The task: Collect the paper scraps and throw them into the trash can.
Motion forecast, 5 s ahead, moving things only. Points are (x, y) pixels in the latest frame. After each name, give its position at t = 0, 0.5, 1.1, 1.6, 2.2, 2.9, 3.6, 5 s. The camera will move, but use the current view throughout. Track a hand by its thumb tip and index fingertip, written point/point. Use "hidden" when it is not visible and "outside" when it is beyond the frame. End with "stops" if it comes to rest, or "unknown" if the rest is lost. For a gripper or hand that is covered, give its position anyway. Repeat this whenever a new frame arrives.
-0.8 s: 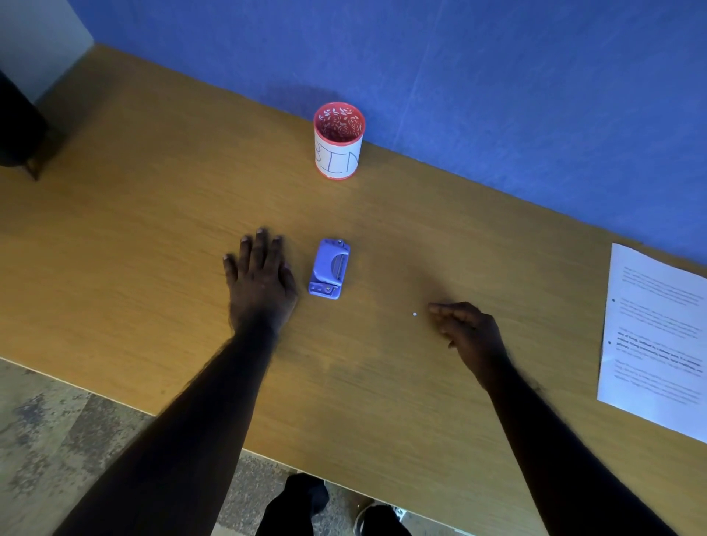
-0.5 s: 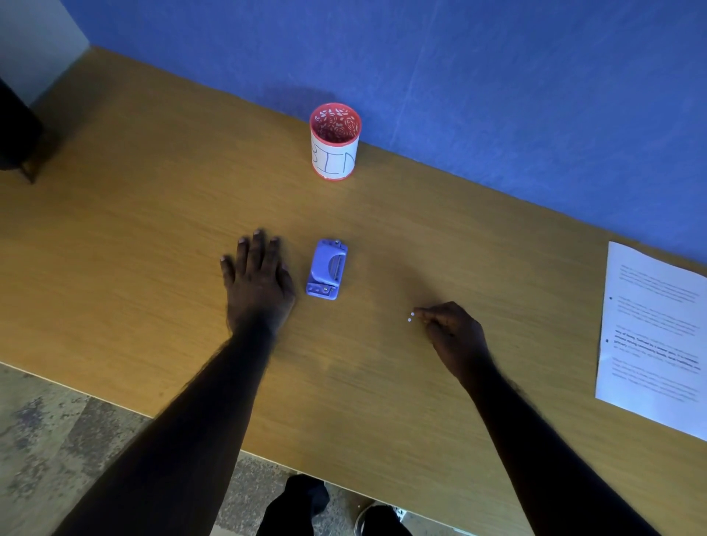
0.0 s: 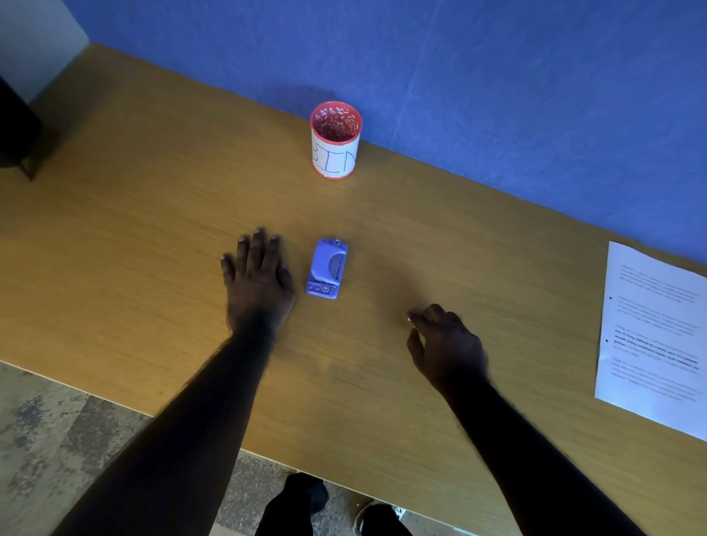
tiny white paper scrap: hidden hidden hidden hidden hidden (409, 318) (417, 292) hidden
right hand: (411, 333)/(411, 315) (414, 313)/(416, 312) (413, 316)/(420, 320) (421, 314)/(422, 315) (418, 332)/(410, 311) (419, 323)/(409, 313) (427, 304)/(411, 294) (427, 264)/(415, 248)

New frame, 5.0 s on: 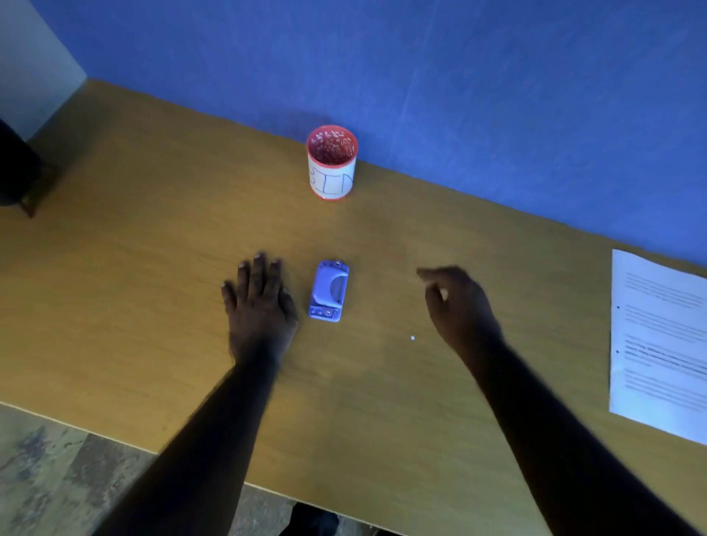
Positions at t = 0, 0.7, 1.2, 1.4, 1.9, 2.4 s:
tiny white paper scrap: (412, 337) (425, 334) (436, 332) (429, 329) (375, 167) hidden
right hand: (433, 291)/(419, 274) (430, 375)/(417, 336) (446, 351)/(434, 332) (440, 346)/(429, 329) (374, 169)/(374, 172) (345, 132)/(344, 133)

